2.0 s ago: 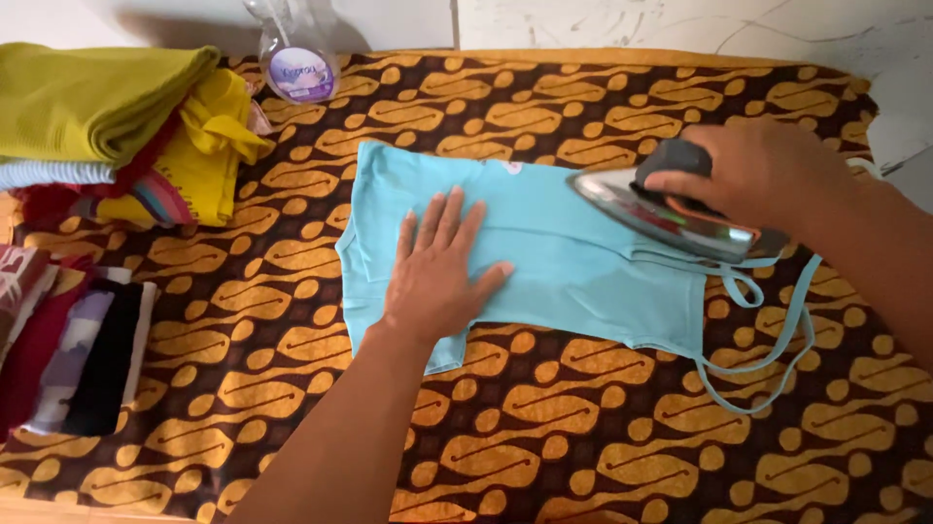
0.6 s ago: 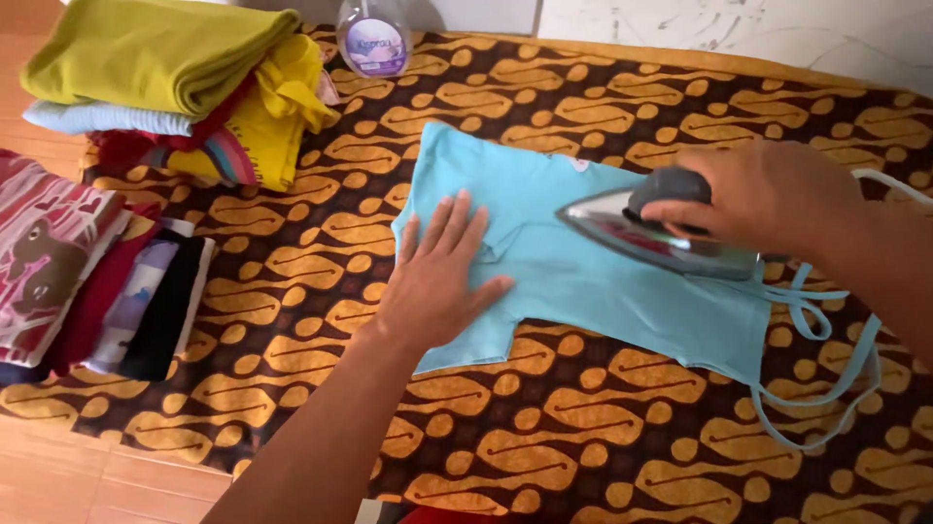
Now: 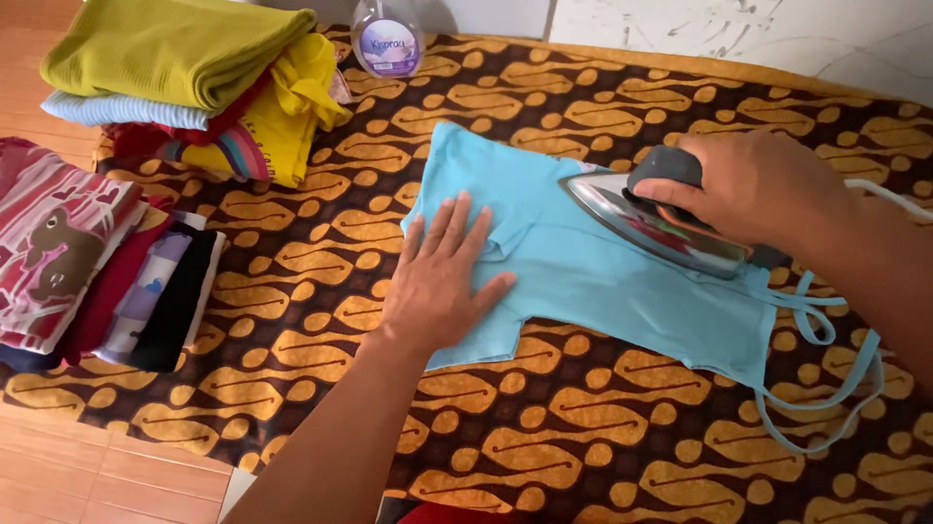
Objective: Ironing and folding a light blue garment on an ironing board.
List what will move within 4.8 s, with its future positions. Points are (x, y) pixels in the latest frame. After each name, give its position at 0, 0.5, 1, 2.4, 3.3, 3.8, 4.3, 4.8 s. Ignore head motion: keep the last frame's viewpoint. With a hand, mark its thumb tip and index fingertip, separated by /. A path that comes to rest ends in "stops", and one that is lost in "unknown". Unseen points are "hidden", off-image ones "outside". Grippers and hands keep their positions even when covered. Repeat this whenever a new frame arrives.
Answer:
grey and silver clothes iron: (665, 215) (635, 224) (590, 230) (783, 171) outside outside stops
left hand: (512, 278)/(482, 209) (491, 289)/(460, 220) (477, 293)/(442, 225) (578, 248)/(559, 209) (644, 266)/(638, 209) (611, 275)/(609, 216) (539, 285)/(536, 225) (430, 278)/(437, 233)
right hand: (644, 196)/(683, 170) (610, 201)/(655, 178) (560, 203)/(610, 179) (817, 159)/(854, 133) outside outside (911, 243)/outside (617, 274)/(631, 234)

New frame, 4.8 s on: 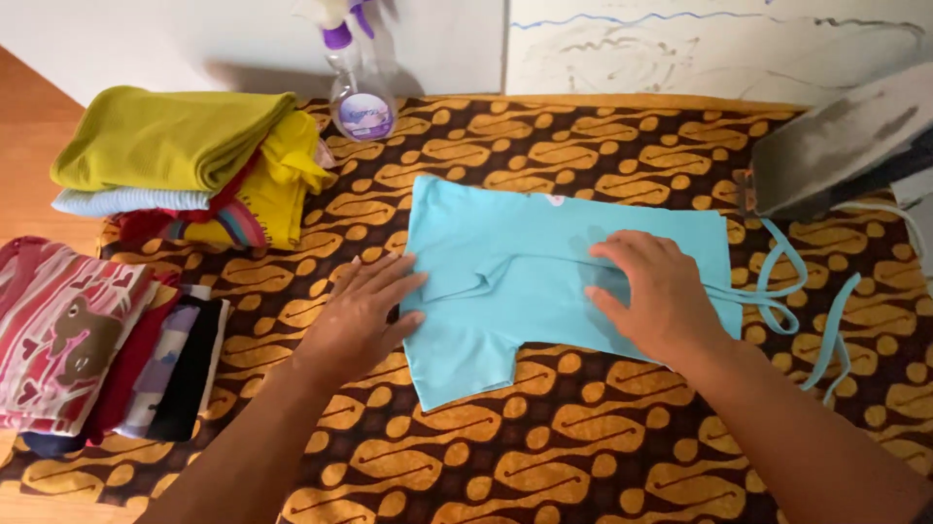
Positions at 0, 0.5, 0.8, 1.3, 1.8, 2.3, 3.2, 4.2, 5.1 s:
light blue shirt with drawstrings: (557, 277) (557, 277) (557, 277) (557, 277) (552, 279) (554, 281) (555, 254) (556, 246) (561, 252)
left hand: (420, 320)/(421, 276) (401, 358)/(408, 322) (398, 411)/(417, 346) (412, 392)/(418, 370) (408, 397)/(409, 380) (417, 410)/(421, 375) (418, 207)/(409, 216) (443, 173)/(435, 185) (428, 250)/(421, 258)
right hand: (593, 293)/(600, 254) (632, 330)/(630, 284) (672, 380)/(654, 318) (714, 387)/(698, 350) (644, 390)/(654, 316) (710, 390)/(709, 350) (730, 249)/(723, 248) (706, 249)/(721, 234) (718, 262)/(729, 248)

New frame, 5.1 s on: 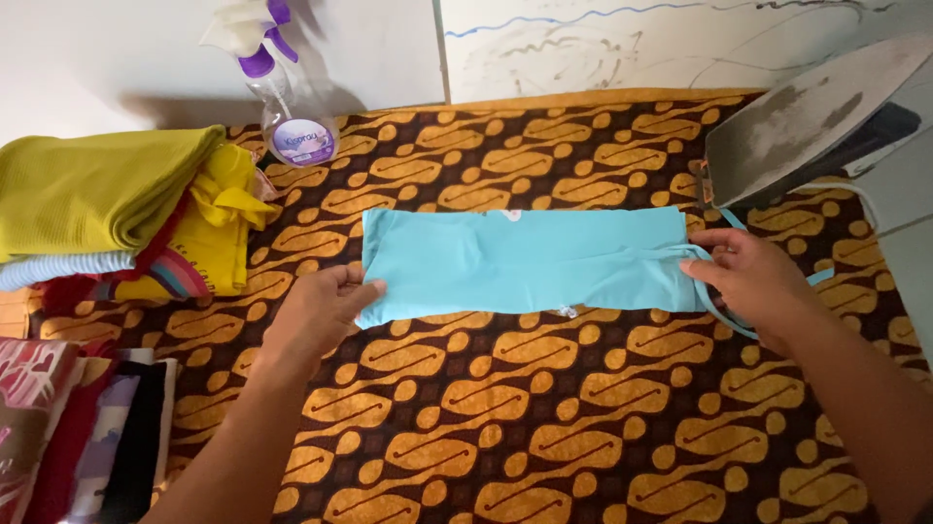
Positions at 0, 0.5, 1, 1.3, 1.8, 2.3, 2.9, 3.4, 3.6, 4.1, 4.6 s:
light blue shirt with drawstrings: (528, 262) (534, 262) (524, 262) (521, 261) (523, 261) (530, 300) stops
left hand: (383, 284)/(378, 291) (380, 280)/(349, 289) (381, 284)/(367, 303) (384, 285)/(376, 283) (380, 291)/(368, 280) (375, 332)/(359, 321) (445, 318)/(437, 266) (429, 287)/(425, 252) (413, 275)/(416, 258) (461, 307)/(454, 283) (456, 361)/(415, 296)
right hand: (683, 262)/(693, 245) (736, 277)/(761, 274) (687, 291)/(715, 301) (680, 281)/(726, 279) (703, 282)/(714, 288) (717, 311)/(732, 313) (670, 290)/(675, 270) (682, 299)/(680, 280) (674, 308)/(688, 292) (598, 301)/(608, 244) (598, 343)/(611, 273)

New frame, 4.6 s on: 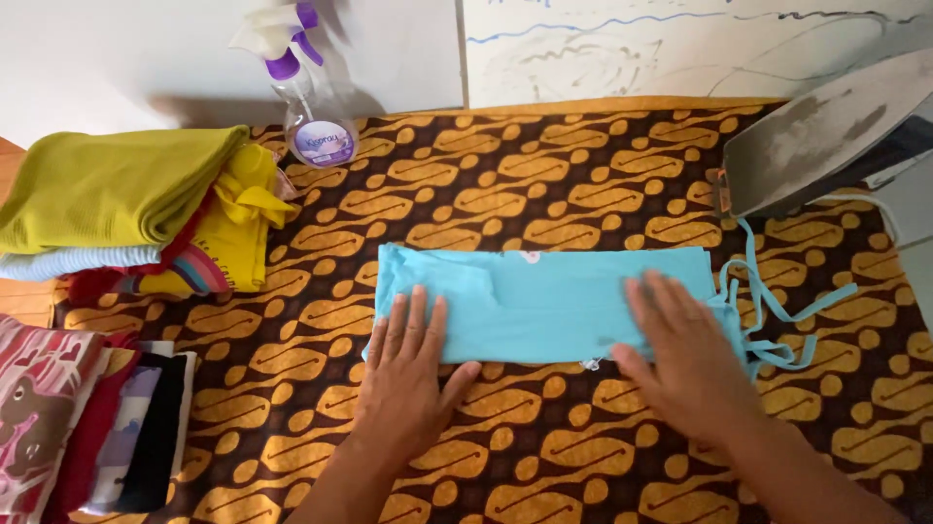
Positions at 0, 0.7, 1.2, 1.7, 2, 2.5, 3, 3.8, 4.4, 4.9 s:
grey and silver clothes iron: (831, 143) (831, 143) (831, 143) (831, 143) (831, 143) (842, 137) (786, 136) (593, 327) (591, 327) (575, 303)
left hand: (476, 364)/(436, 298) (334, 348)/(309, 317) (386, 363)/(369, 358) (378, 348)/(363, 352) (500, 302)/(486, 276) (623, 314)/(608, 263) (538, 328)/(524, 285) (472, 350)/(429, 293) (450, 344)/(410, 296) (453, 343)/(403, 284)
right hand: (617, 350)/(631, 280) (676, 333)/(685, 279) (678, 332)/(684, 280) (835, 270)/(855, 255) (896, 191)/(924, 166) (883, 141)/(887, 128) (809, 128)/(842, 115) (571, 314)/(572, 278) (574, 318)/(568, 272) (553, 284)/(558, 246)

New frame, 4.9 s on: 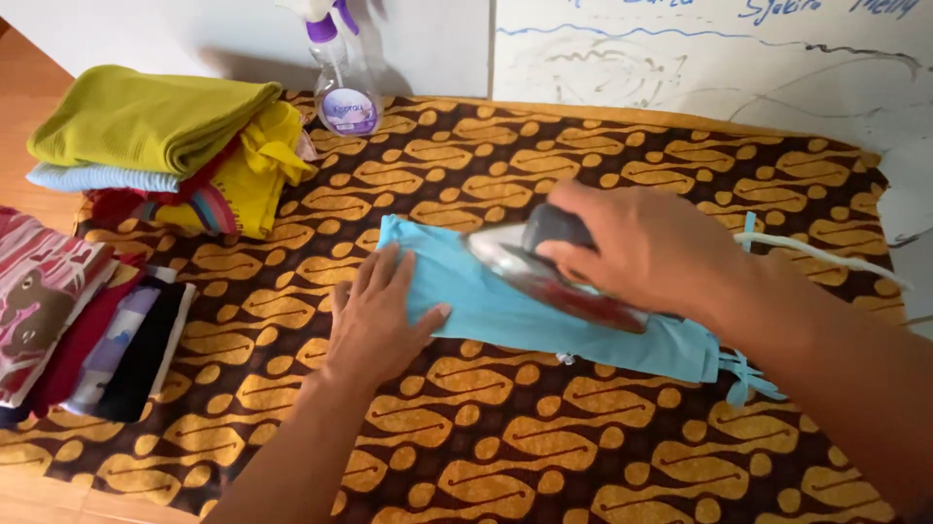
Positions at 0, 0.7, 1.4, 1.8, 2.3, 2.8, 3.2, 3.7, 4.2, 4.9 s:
grey and silver clothes iron: (557, 271) (506, 300) (478, 297) (467, 287) (450, 287) (433, 292) (434, 285) (431, 296) (421, 301) (440, 266)
left hand: (443, 305)/(406, 245) (437, 240)/(436, 234) (395, 301)/(383, 252) (404, 327)/(376, 247) (404, 328)/(374, 246) (403, 331)/(368, 242) (401, 329)/(352, 236) (366, 334)/(336, 253) (352, 325)/(336, 254) (350, 323)/(335, 250)
right hand: (542, 255)/(554, 223) (488, 290)/(502, 260) (461, 288)/(478, 254) (448, 271)/(471, 243) (431, 273)/(453, 239) (418, 277)/(437, 242) (417, 264)/(434, 227) (420, 286)/(434, 254) (405, 307)/(420, 272) (406, 232)/(439, 202)

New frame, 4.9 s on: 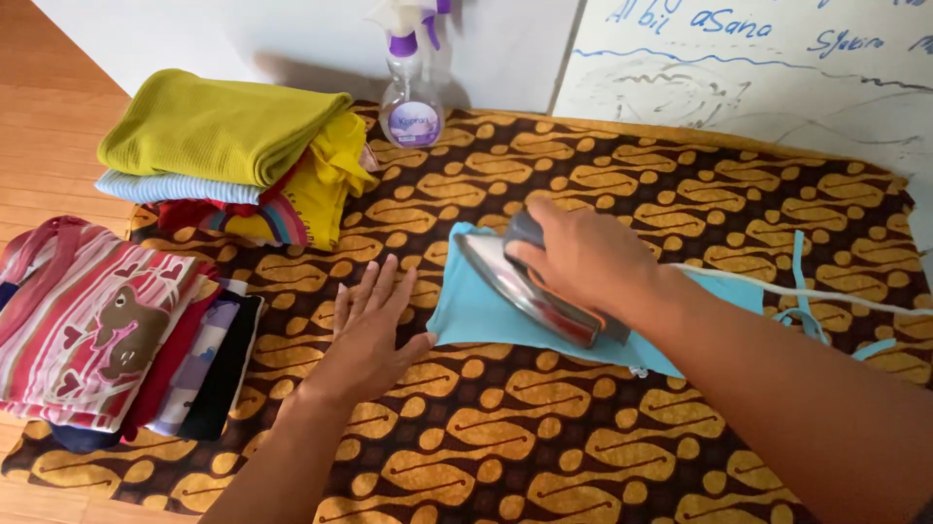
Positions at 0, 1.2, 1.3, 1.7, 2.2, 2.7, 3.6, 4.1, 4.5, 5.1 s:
grey and silver clothes iron: (539, 285) (567, 302) (568, 301) (582, 304) (600, 330) (612, 335) (633, 335) (639, 329) (649, 333) (659, 325)
left hand: (435, 339)/(416, 264) (480, 333)/(463, 277) (479, 333)/(464, 277) (488, 329)/(471, 275) (529, 312)/(509, 262) (547, 321)/(509, 262) (561, 314)/(531, 262) (568, 322)/(534, 261) (583, 328)/(532, 259) (582, 330)/(532, 262)
right hand: (513, 251)/(540, 221) (550, 280)/(571, 256) (553, 273)/(575, 252) (568, 267)/(598, 250) (595, 297)/(619, 273) (608, 303)/(634, 278) (630, 298)/(640, 292) (632, 288)/(652, 268) (639, 288)/(660, 271) (655, 291)/(676, 266)

